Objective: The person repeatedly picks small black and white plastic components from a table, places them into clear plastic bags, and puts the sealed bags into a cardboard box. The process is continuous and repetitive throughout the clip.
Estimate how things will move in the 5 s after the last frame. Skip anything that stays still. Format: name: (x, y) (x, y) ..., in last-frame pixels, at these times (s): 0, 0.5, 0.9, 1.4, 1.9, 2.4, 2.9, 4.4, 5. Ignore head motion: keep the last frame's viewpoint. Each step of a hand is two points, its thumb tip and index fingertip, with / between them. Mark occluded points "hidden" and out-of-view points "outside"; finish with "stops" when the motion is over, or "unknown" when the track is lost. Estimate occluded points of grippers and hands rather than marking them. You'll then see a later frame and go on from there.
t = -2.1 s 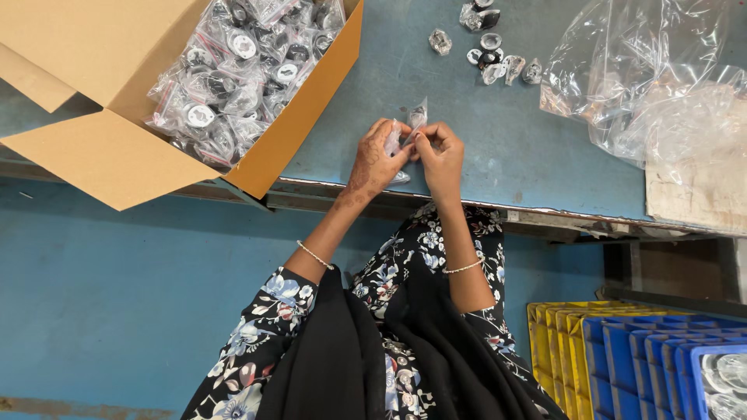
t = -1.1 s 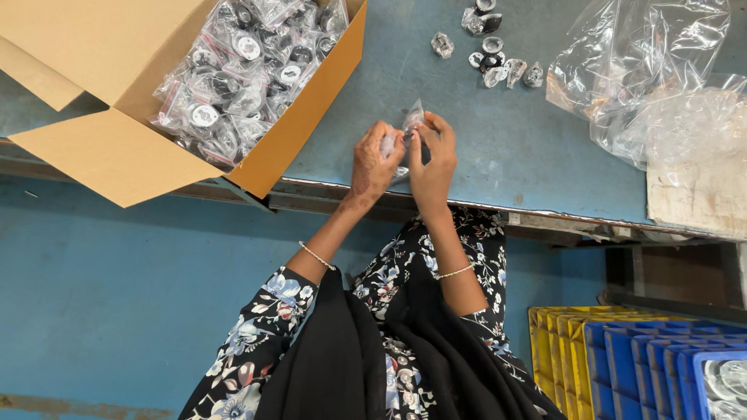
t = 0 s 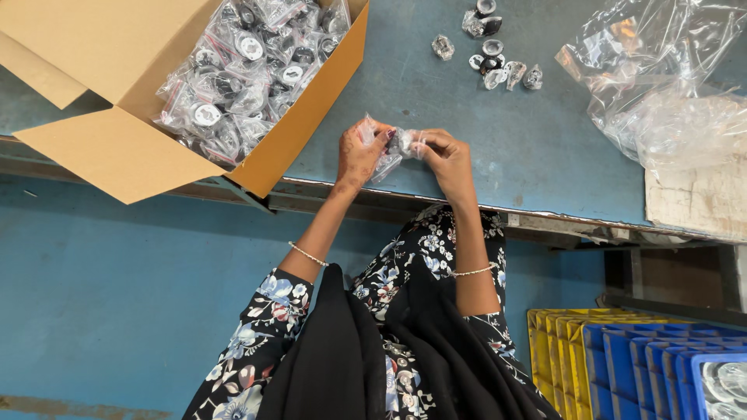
bunch of empty clear plastic bags: (376, 154) (380, 153) (382, 153) (384, 155) (383, 156) (382, 156) (377, 151) (361, 146) (374, 151)
small clear zip bag of parts: (400, 144) (405, 128) (408, 133) (404, 140) (401, 140) (399, 140) (395, 135) hidden hidden
small clear zip bag of parts: hidden hidden hidden hidden hidden hidden hidden (311, 17) (411, 121)
plastic-wrapped clear lens: hidden (442, 123) (462, 58) stops
left hand: (391, 130)/(392, 129) (383, 124)/(377, 128) (386, 126)/(383, 131) (389, 129)/(383, 130) (384, 129)/(381, 125) (384, 126)/(381, 126) (374, 127)/(371, 124) (372, 116)/(372, 132) (394, 131)/(395, 131)
right hand: (415, 147)/(412, 139) (455, 120)/(450, 118) (434, 135)/(429, 128) (410, 149)/(404, 131) (403, 150)/(401, 129) (403, 150)/(405, 130) (408, 145)/(410, 129) (328, 32)/outside (411, 128)/(421, 100)

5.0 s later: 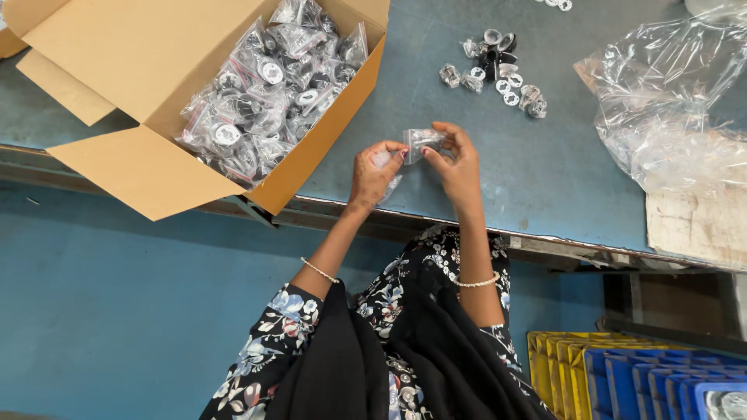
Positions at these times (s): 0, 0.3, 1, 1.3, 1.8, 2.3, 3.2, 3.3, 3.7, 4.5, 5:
small clear zip bag of parts: (423, 144) (399, 147) (412, 146) (413, 146) (416, 145) (409, 146) (411, 142) (420, 142) (415, 146) (407, 145) (412, 134)
white plastic ring: hidden hidden hidden hidden hidden hidden hidden hidden hidden (449, 141) (481, 123)
left hand: (405, 152)/(406, 151) (402, 150)/(401, 150) (412, 157)/(409, 155) (411, 157)/(408, 155) (418, 161)/(409, 155) (414, 161)/(404, 160) (407, 152)/(400, 149) (394, 138)/(392, 138) (399, 145)/(401, 145) (387, 138)/(388, 141) (390, 141)/(390, 147)
right hand: (422, 150)/(433, 123) (403, 158)/(410, 145) (420, 149)/(412, 150) (422, 150)/(413, 151) (427, 150)/(423, 150) (417, 151)/(415, 155) (425, 153)/(421, 141) (434, 148)/(429, 137) (429, 159)/(428, 140) (454, 145)/(453, 140) (439, 143)/(433, 136)

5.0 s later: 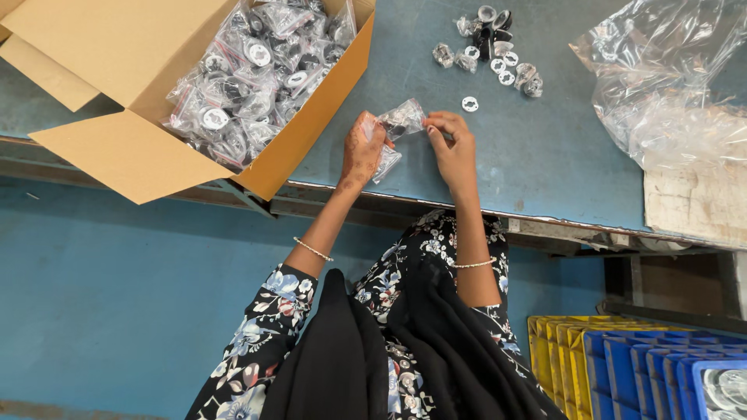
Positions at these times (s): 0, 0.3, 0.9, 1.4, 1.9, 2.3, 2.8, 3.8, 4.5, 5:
small clear zip bag of parts: (403, 119) (401, 124) (405, 127) (404, 136) (403, 135) (398, 138) (395, 139) (403, 135) (396, 145) (396, 144)
plastic-wrapped clear lens: hidden hidden (465, 100) (485, 94) stops
black plastic reflector cup: hidden hidden hidden hidden hidden hidden (395, 137) (404, 139) (401, 144) (421, 148)
left hand: (381, 127)/(381, 133) (385, 131)/(384, 128) (390, 137)/(381, 137) (390, 140)/(383, 138) (386, 137)/(380, 137) (394, 145)/(383, 142) (382, 131)/(377, 135) (399, 140)/(385, 144) (395, 134)/(381, 143) (389, 139)/(387, 137)
right hand: (430, 128)/(424, 120) (420, 130)/(416, 112) (480, 101)/(478, 96) (410, 152)/(402, 131) (421, 138)/(415, 132) (405, 147)/(402, 126) (409, 145)/(402, 138) (414, 144)/(415, 123) (402, 155)/(403, 129) (410, 144)/(406, 135)

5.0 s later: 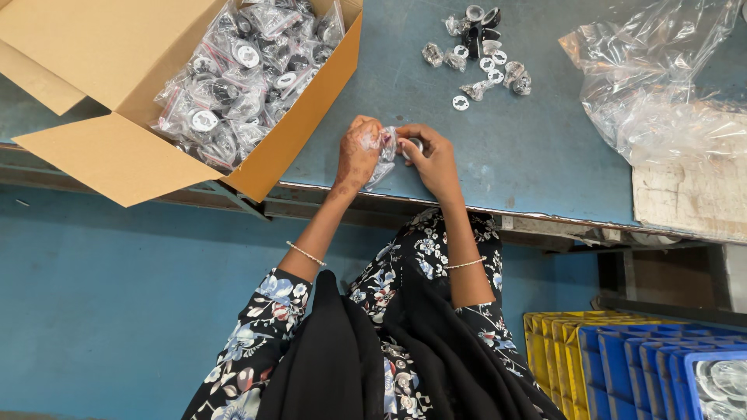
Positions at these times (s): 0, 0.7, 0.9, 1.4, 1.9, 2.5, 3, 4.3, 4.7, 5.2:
bunch of empty clear plastic bags: (377, 162) (368, 150) (363, 149) (360, 150) (368, 159) (388, 155) (380, 163) (392, 167) (373, 168) (374, 165)
small clear zip bag of parts: (388, 142) (371, 134) hidden hidden hidden hidden hidden hidden hidden hidden
small clear zip bag of parts: hidden hidden hidden hidden (412, 66) (404, 124) (401, 124) (392, 129) (409, 135) (402, 132)
left hand: (381, 137)/(379, 135) (362, 135)/(373, 117) (367, 122)/(368, 129) (368, 125)/(354, 141) (368, 137)/(378, 134) (396, 148)/(400, 133) (397, 143)/(395, 140) (402, 156)/(403, 138) (389, 131)/(392, 130) (386, 125)/(391, 133)
right hand: (401, 142)/(398, 133) (433, 113)/(442, 79) (438, 71)/(442, 42) (279, 39)/(266, 9) (417, 75)/(418, 77) (414, 132)/(404, 139) (403, 140)/(405, 141) (404, 145)/(396, 126) (418, 143)/(417, 126) (418, 143)/(419, 138)

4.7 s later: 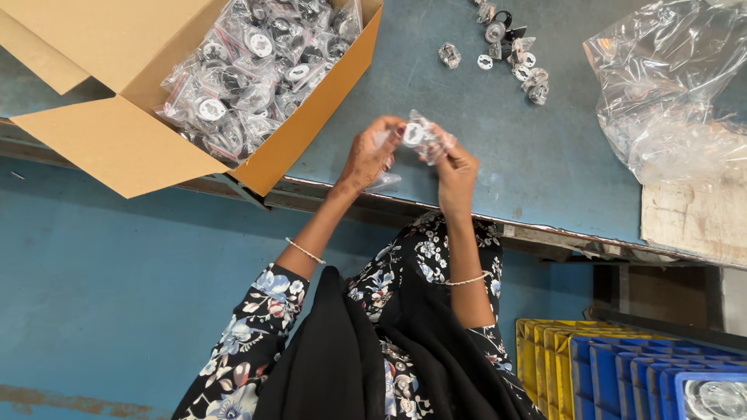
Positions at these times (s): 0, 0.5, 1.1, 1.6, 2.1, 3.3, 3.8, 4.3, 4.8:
bunch of empty clear plastic bags: (383, 167) (384, 163) (381, 153) (388, 159) (391, 160) (393, 159) (396, 156) (390, 143) (383, 144)
small clear zip bag of parts: (423, 136) (415, 132) (414, 120) (414, 132) (418, 133) (402, 135) (402, 134) hidden hidden
black plastic reflector cup: hidden hidden hidden hidden (421, 134) (415, 132) (470, 107) hidden hidden
left hand: (403, 131)/(405, 130) (400, 124)/(404, 132) (397, 121)/(399, 125) (414, 138)/(403, 147) (406, 128)/(408, 132) (392, 135)/(389, 122) (395, 127)/(386, 110) (393, 115)/(388, 129) (380, 108)/(386, 127)
right hand: (431, 146)/(431, 128) (432, 145)/(432, 140) (449, 132)/(445, 126) (429, 139)/(423, 127) (431, 137)/(429, 127) (408, 140)/(402, 126) (454, 105)/(463, 82) (474, 43)/(472, 13) (349, 7)/(353, 6)

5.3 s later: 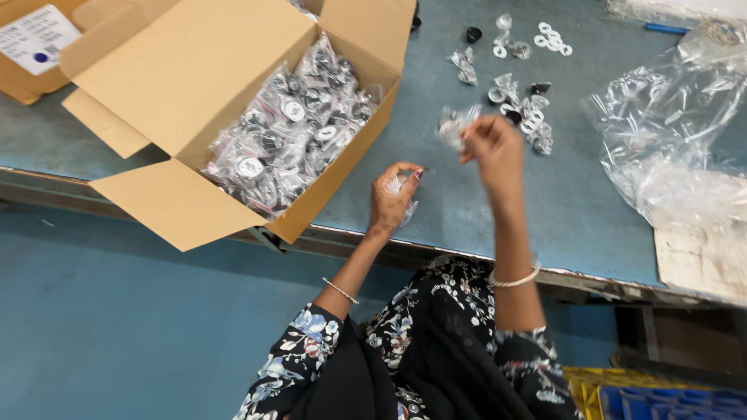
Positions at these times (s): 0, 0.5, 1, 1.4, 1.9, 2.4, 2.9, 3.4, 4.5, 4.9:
bunch of empty clear plastic bags: (403, 199) (419, 199) (416, 202) (413, 204) (414, 205) (416, 207) (425, 205) (413, 193) (416, 183) (405, 183)
small clear zip bag of parts: (458, 127) (441, 171) (438, 166) (436, 171) (435, 169) (438, 172) (445, 169) (439, 162) (437, 155) (431, 157)
left hand: (421, 175)/(420, 174) (435, 181)/(437, 171) (438, 184)/(432, 182) (435, 188)/(433, 187) (438, 186)/(434, 185) (431, 187)/(428, 184) (440, 190)/(436, 185) (429, 179)/(423, 175) (432, 151)/(429, 151) (421, 154)/(418, 159)
right hand: (468, 132)/(470, 132) (445, 185)/(441, 175) (442, 182)/(442, 176) (447, 180)/(439, 182) (441, 182)/(438, 179) (445, 182)/(442, 182) (446, 184)/(447, 185) (441, 174)/(446, 177) (443, 168)/(446, 149) (439, 173)/(445, 157)

